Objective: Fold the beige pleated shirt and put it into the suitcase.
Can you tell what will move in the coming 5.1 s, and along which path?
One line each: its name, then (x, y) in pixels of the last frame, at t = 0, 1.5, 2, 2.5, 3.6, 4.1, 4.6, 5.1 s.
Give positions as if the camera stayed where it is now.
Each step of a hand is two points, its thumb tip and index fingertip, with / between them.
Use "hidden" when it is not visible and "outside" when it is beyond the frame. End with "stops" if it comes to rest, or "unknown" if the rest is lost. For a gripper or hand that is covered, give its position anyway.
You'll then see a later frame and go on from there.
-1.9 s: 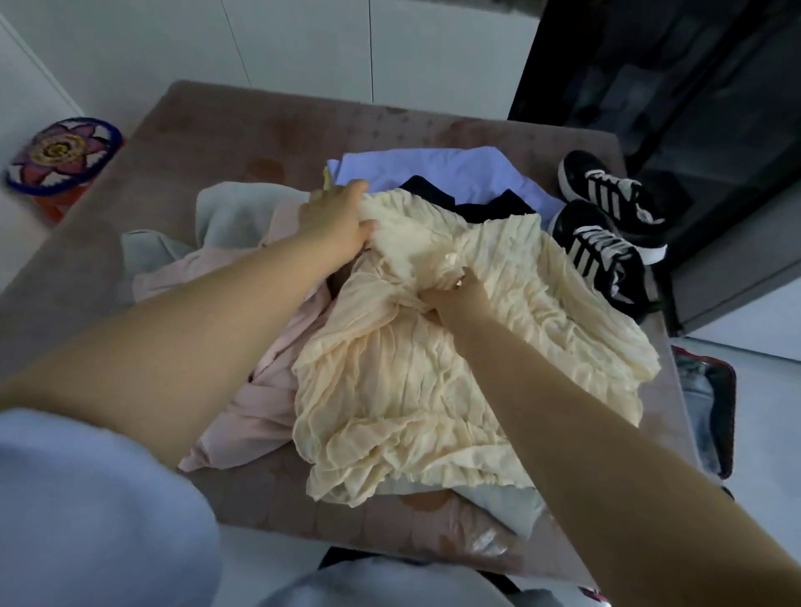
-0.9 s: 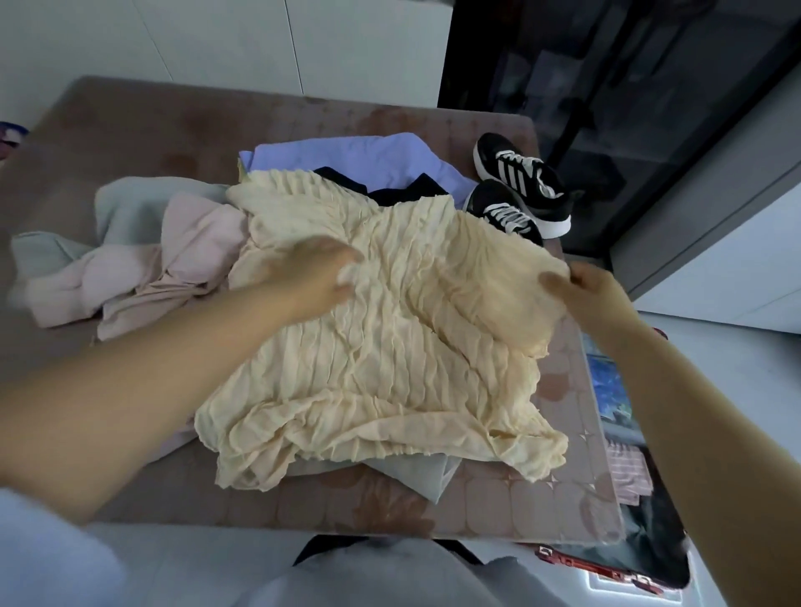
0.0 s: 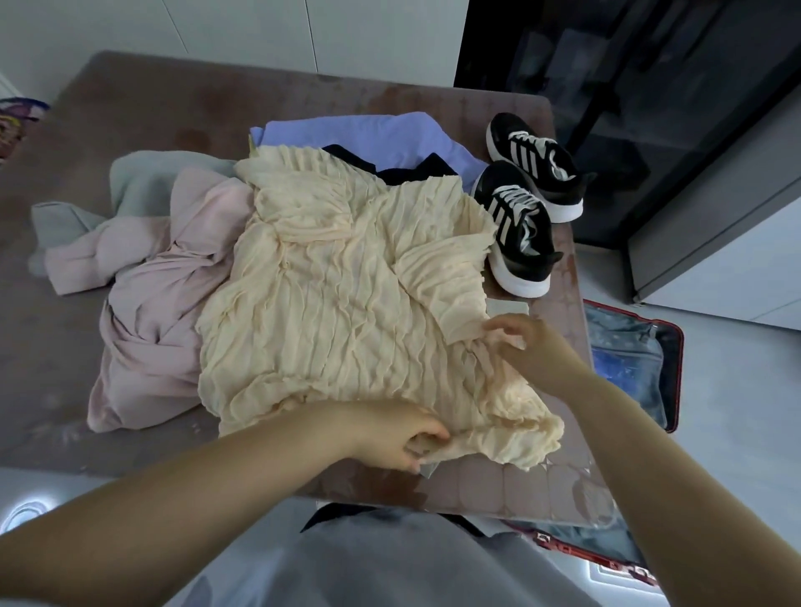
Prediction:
beige pleated shirt: (365, 307) (370, 327) (375, 282) (368, 322) (375, 337) (375, 338) (361, 293) (361, 301)
left hand: (422, 465)/(453, 432) (306, 149)/(269, 164) unknown
right hand: (495, 345)/(479, 328) (434, 176)/(465, 170) (471, 113)/(464, 109) (508, 281)/(504, 270) (411, 448)/(392, 422) (469, 307)/(472, 280) (480, 250)/(501, 231) (240, 357)/(254, 310)

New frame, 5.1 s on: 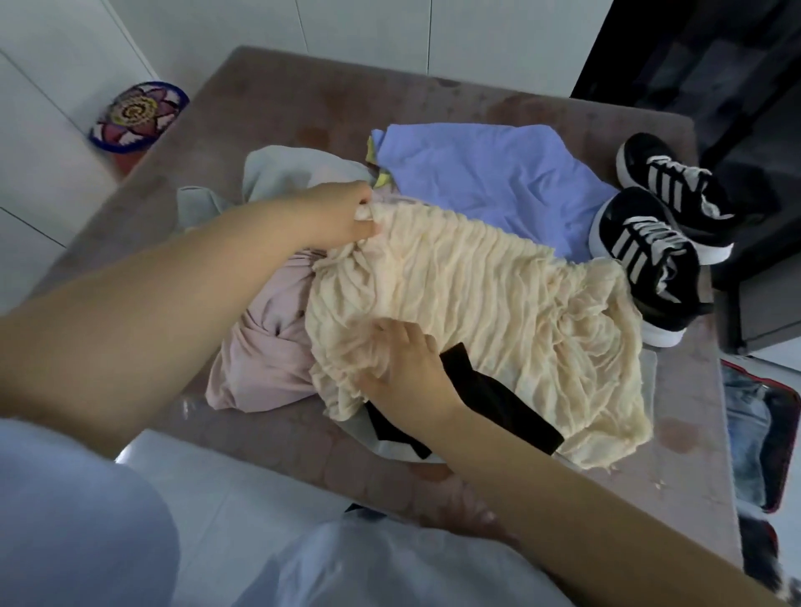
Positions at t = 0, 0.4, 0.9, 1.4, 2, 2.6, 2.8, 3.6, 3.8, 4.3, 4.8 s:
beige pleated shirt: (482, 328) (497, 329) (545, 349) (551, 361) (542, 351) (553, 349) (575, 354) (556, 418) (557, 416) (555, 430) (698, 589)
left hand: (381, 224)/(365, 208) (464, 191)/(479, 166) (648, 217)/(637, 239) (526, 269)/(517, 225) (494, 236)/(476, 233) (526, 234)/(525, 232) (541, 259)/(541, 243) (536, 394)/(509, 348) (534, 396)/(496, 351) (516, 406)/(478, 385) (674, 568)/(631, 509)
right hand: (358, 367)/(373, 320) (336, 287)/(399, 278) (623, 376)/(603, 358) (625, 399)/(647, 326) (621, 375)/(666, 326) (589, 308)/(588, 272) (624, 293)/(633, 257) (599, 427)/(610, 377) (591, 422)/(643, 368) (599, 440)/(630, 392) outside

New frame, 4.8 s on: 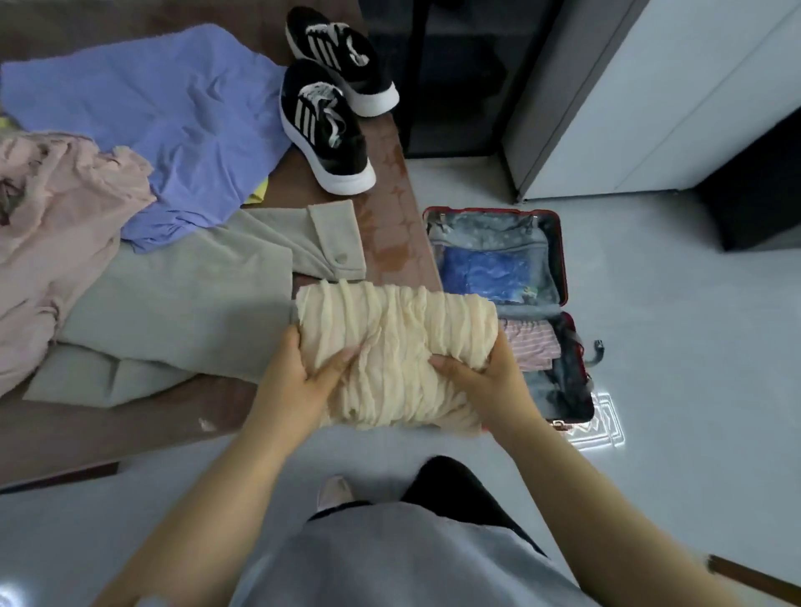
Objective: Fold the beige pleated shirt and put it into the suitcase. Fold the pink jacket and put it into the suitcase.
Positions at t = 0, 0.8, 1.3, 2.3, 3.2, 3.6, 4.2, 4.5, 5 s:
beige pleated shirt: (394, 354) (638, 364) (541, 335) (618, 319) hidden hidden hidden hidden hidden
pink hooded jacket: (50, 225) (50, 225) (50, 225) (50, 225) (50, 225) (50, 225) (58, 261) (87, 259) (156, 254)
left hand: (353, 345)/(327, 323) (612, 371)/(589, 342) (517, 339)/(518, 318) (599, 323)/(582, 296) (268, 466)/(219, 424) (116, 375)/(47, 332) outside outside outside/(6, 298)
right hand: (431, 359)/(461, 316) (675, 357)/(677, 337) (560, 331)/(566, 321) (626, 317)/(615, 284) (360, 405)/(345, 350) (209, 337)/(195, 290) (124, 192)/(123, 160) (141, 87)/(127, 68) (187, 152)/(173, 137)

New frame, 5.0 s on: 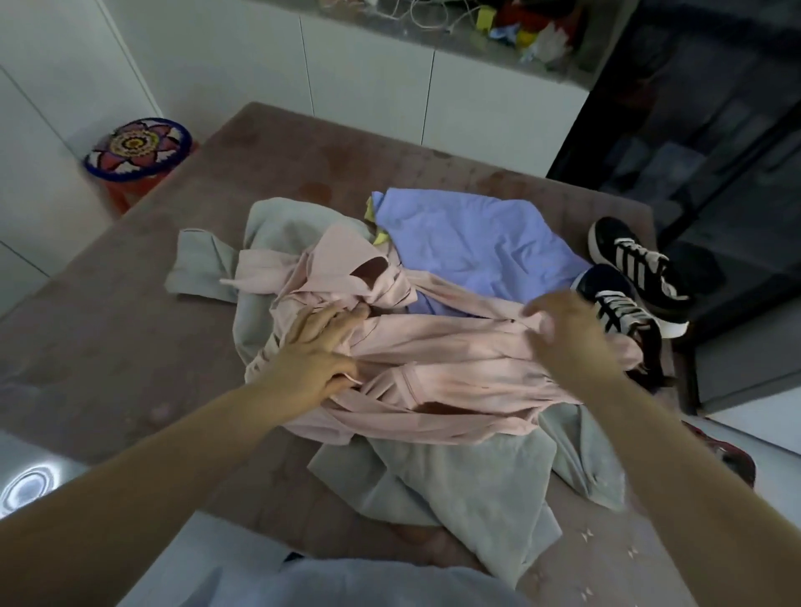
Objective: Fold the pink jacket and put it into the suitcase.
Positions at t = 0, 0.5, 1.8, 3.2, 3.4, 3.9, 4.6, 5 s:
pink hooded jacket: (407, 357) (393, 379) (377, 383) (401, 363) (406, 357) (402, 367) (413, 356) (424, 356)
left hand: (355, 383)/(346, 386) (366, 453)/(361, 445) (334, 211)/(359, 151) (366, 112)/(403, 77) (346, 101)/(384, 58) (330, 209)/(327, 201) (315, 267)/(313, 269) (363, 305)/(354, 270)
right hand: (528, 338)/(523, 321) (452, 440)/(459, 425) (398, 205)/(373, 217) (440, 262)/(422, 235) (560, 203)/(515, 186) (460, 161)/(480, 140) (494, 307)/(469, 277) (551, 316)/(569, 297)

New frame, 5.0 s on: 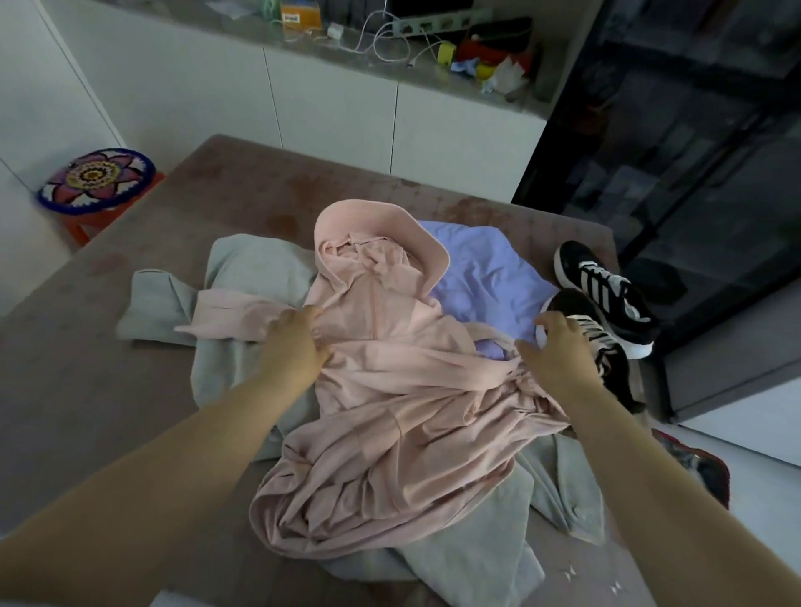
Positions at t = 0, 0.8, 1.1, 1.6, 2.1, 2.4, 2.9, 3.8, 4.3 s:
pink hooded jacket: (394, 394) (401, 410) (391, 412) (390, 442) (369, 397) (350, 405) (370, 403) (387, 402) (388, 406)
left hand: (330, 344)/(319, 308) (326, 301)/(326, 300) (209, 290)/(209, 293) (449, 339)/(441, 291) (73, 360)/(72, 362) (258, 347)/(255, 298) (306, 335)/(367, 321) (379, 307)/(371, 305) (347, 301)/(345, 300)
right hand: (519, 346)/(536, 325) (536, 389)/(548, 386) (546, 351)/(532, 332) (426, 303)/(403, 282) (455, 369)/(471, 349) (333, 369)/(331, 345) (431, 326)/(438, 316) (580, 363)/(580, 356) (478, 317)/(502, 333)

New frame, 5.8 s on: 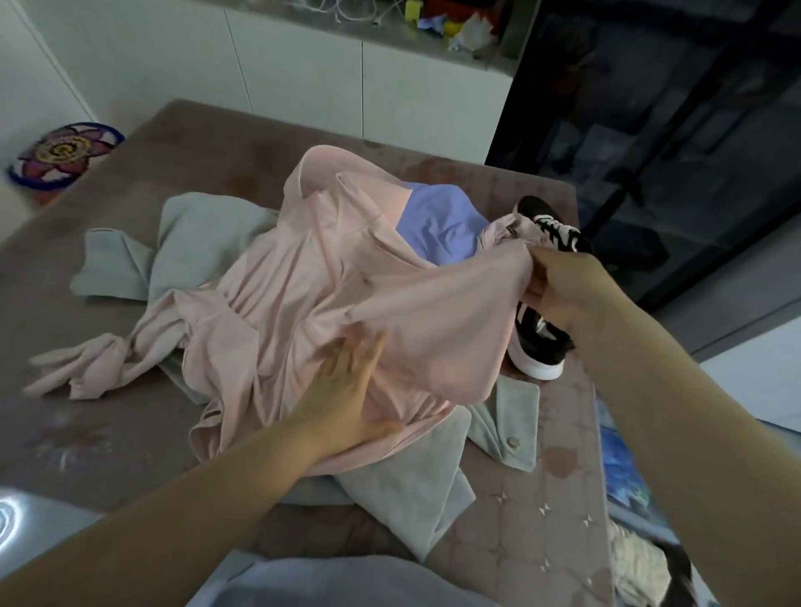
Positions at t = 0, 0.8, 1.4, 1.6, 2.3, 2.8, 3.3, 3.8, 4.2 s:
pink hooded jacket: (350, 319) (338, 327) (350, 366) (352, 359) (350, 359) (343, 335) (345, 338) (344, 332) (345, 350)
left hand: (407, 428)/(380, 324) (351, 453)/(353, 439) (316, 495)/(364, 469) (295, 475)/(332, 451) (283, 454)/(313, 451) (270, 423)/(275, 418) (266, 429)/(281, 432) (271, 417)/(275, 411) (313, 475)/(292, 487)
right hand: (519, 246)/(507, 245) (475, 374)/(457, 347) (556, 395)/(541, 395) (610, 397)/(574, 385) (489, 465)/(463, 430) (370, 440)/(380, 423) (369, 430)/(377, 430) (384, 437)/(386, 443) (372, 499)/(378, 399)

